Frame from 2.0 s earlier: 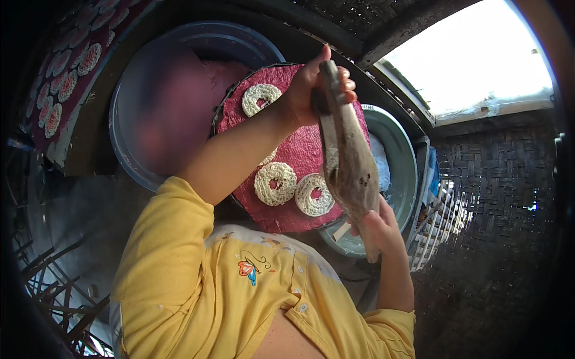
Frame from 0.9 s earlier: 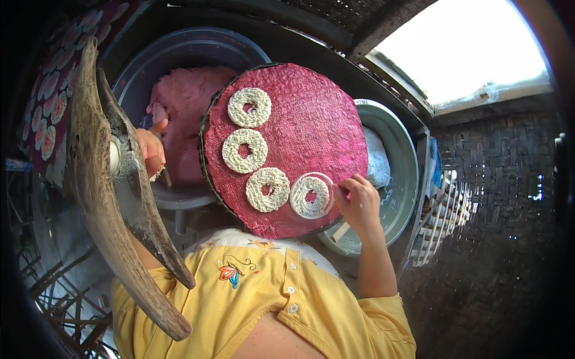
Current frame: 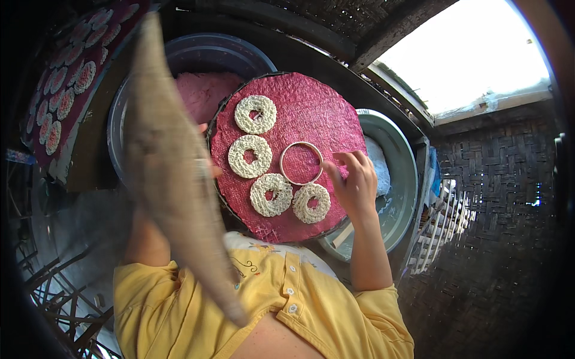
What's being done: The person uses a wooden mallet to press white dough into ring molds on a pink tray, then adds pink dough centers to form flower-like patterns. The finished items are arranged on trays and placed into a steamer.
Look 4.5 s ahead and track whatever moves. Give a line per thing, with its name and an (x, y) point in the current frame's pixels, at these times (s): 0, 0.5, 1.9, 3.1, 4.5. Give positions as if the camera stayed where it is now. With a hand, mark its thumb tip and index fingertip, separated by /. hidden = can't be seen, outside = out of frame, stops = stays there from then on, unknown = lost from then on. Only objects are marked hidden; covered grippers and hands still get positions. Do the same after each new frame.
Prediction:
wooden press handle with white plunger: (171, 171) (338, 151) (332, 158) (137, 148) (128, 154)
wooden press handle with dough barrel: (199, 173) (308, 164) (313, 156) (164, 158) (158, 166)
thin white ring mold: (301, 163) (301, 163) (301, 163) (300, 163) (299, 124)
left hand: (206, 161)/(204, 130) (272, 26)/(329, 40) (261, 52)/(295, 71) (185, 132)/(183, 106) (172, 137)/(168, 117)
right hand: (323, 166)/(333, 158) (374, 191)/(322, 199) (359, 179)/(346, 203) (323, 158)/(330, 162) (320, 123)/(324, 126)

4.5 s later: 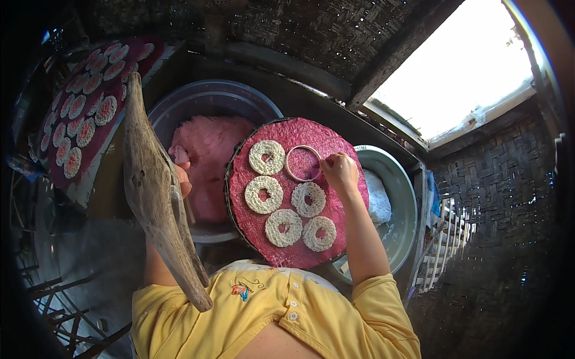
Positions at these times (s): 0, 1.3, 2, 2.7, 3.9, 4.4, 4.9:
wooden press handle with white plunger: (151, 188) (442, 296) (181, 194) (77, 86) (254, 237) (319, 263) (358, 275)
wooden press handle with dough barrel: (180, 202) (280, 234) (92, 236) (54, 165) (163, 221) (387, 275) (372, 247)
wooden dough spatula: (346, 267) (346, 267) (347, 247) (388, 232) (392, 262) (455, 278) (443, 296)
scoop of white dough: hidden hidden hidden hidden (367, 251) (417, 277) (402, 254)
left hand: (193, 177)/(188, 158) (288, 249)/(297, 220) (83, 232)/(94, 211) (36, 180)/(51, 166) (169, 253)/(181, 210) (389, 288)/(402, 264) (380, 253)/(384, 228)
right hand: (323, 162)/(326, 164) (481, 299)/(504, 272) (353, 223)/(366, 228) (381, 235)/(379, 233) (388, 267)/(388, 262) (456, 296)/(458, 276) (423, 295)/(427, 293)

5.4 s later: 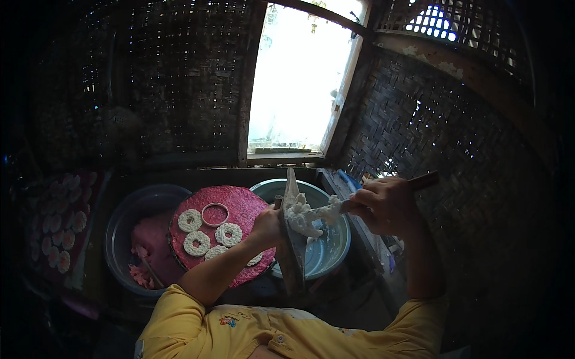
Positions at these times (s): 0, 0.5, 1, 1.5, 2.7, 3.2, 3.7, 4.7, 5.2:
wooden press handle with white plunger: (295, 258) (287, 258) (285, 255) (295, 261) (296, 249) (297, 253) (292, 252) (264, 202) (219, 196)
wooden press handle with dough barrel: (291, 224) (280, 221) (269, 215) (287, 227) (278, 216) (279, 211) (271, 207) (212, 226) (216, 220)
wooden dough spatula: (368, 199) (360, 200) (349, 210) (360, 197) (331, 213) (322, 230) (328, 234) hidden hidden
scoop of white dough: (303, 217) (291, 210) (277, 204) (295, 216) (279, 206) (292, 217) (297, 222) hidden hidden
left hand: (297, 231)/(291, 213) (286, 221)/(284, 214) (275, 205)/(282, 200) (294, 234)/(290, 221) (266, 197)/(280, 198) (277, 206)/(282, 202) (262, 201)/(272, 198) (226, 235)/(218, 214) (229, 227)/(220, 213)
right hand: (353, 211)/(360, 205) (351, 208)/(356, 199) (342, 220)/(349, 208) (332, 212)/(342, 206) (336, 223)/(343, 219) (320, 236)/(326, 231) (328, 240)/(333, 235) (258, 231)/(260, 186) (223, 244)/(222, 192)

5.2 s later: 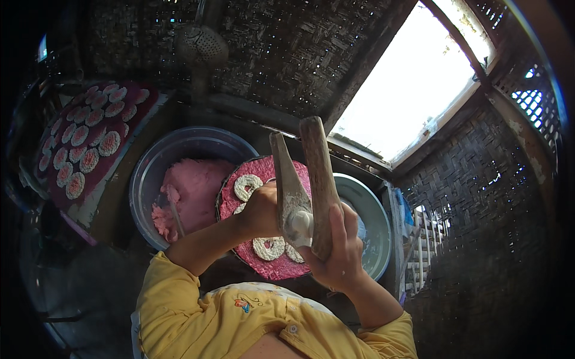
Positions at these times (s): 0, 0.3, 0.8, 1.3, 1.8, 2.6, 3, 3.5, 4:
wooden press handle with white plunger: (323, 197) (326, 171) (311, 139) (314, 141) (317, 187) (330, 167) (311, 170) (315, 164) (297, 168)
wooden press handle with dough barrel: (293, 211) (294, 191) (305, 198) (308, 203) (287, 192) (303, 184) (290, 184) (301, 177) (282, 175)
left hand: (305, 223)/(302, 205) (303, 210)/(304, 196) (291, 213)/(307, 193) (293, 218)/(313, 198) (294, 210)/(291, 191) (283, 104)/(301, 111) (256, 114)/(271, 117) (263, 113)/(277, 120) (253, 104)/(262, 114)
right hand: (301, 248)/(336, 200) (405, 195)/(384, 171) (296, 236)/(310, 218) (358, 217)/(360, 216) (361, 241)/(332, 215) (356, 188)/(320, 208) (337, 194)/(316, 205) (334, 189)/(328, 199) (313, 196)/(307, 199)

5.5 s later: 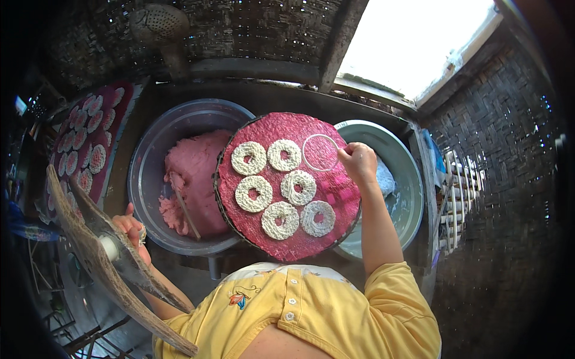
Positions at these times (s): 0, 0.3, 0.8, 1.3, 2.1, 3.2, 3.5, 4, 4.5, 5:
wooden press handle with white plunger: (94, 262) (93, 257) (96, 268) (99, 274) (106, 278) (362, 193) (354, 183) (333, 175) (338, 197) (332, 164)
wooden press handle with dough barrel: (126, 251) (127, 250) (127, 258) (134, 264) (136, 265) (334, 212) (337, 197) (314, 187) (319, 200) hidden
thin white ring mold: (321, 152) (321, 164) (322, 166) (322, 166) (311, 205) (308, 209) stops
left hand: (132, 229)/(127, 227) (137, 229)/(131, 227) (137, 235)/(130, 235) (148, 245)/(136, 242) (156, 251)/(142, 249) (270, 88)/(326, 83) (268, 112)/(301, 102) (244, 104)/(274, 95) (258, 125)/(285, 127) (230, 91)/(282, 80)
right hand: (340, 152)/(345, 155) (344, 162)/(348, 164) (356, 169)/(352, 171) (332, 240)/(330, 244) (325, 227)/(327, 221) (395, 210)/(350, 239) (384, 197)/(367, 215) (358, 190)/(351, 208) (366, 212)/(361, 227) (351, 219)/(353, 195)

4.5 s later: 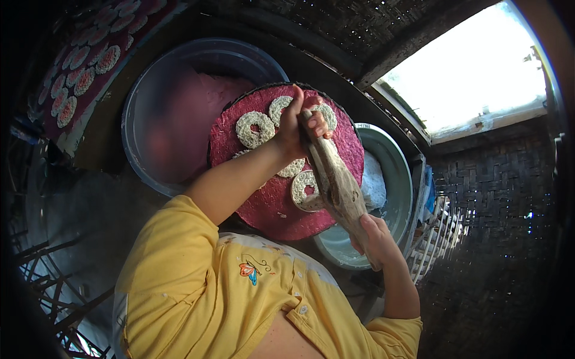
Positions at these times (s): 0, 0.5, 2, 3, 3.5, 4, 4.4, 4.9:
wooden press handle with white plunger: (343, 190) (355, 156) (119, 196) (104, 162) (223, 107) (294, 133) (345, 182) (383, 248)
wooden press handle with dough barrel: (323, 187) hidden (161, 194) (151, 168) (272, 142) (308, 166) (326, 178) (352, 219)
thin white ring mold: (309, 190) (309, 190) (273, 202) stops
left hand: (293, 87)/(320, 101) (285, 41)/(340, 56) (178, 186)/(169, 173) (181, 134)/(190, 129) (312, 142)/(317, 138) (314, 164)/(321, 131) (328, 186)/(338, 165) (338, 224)/(335, 212)
right hand: (362, 216)/(350, 229) (350, 217)/(357, 195) (297, 203)/(300, 204) (379, 198)/(378, 198) (330, 183)/(289, 173) (407, 222)/(387, 218) (353, 228)/(316, 228) (359, 251)/(388, 240)

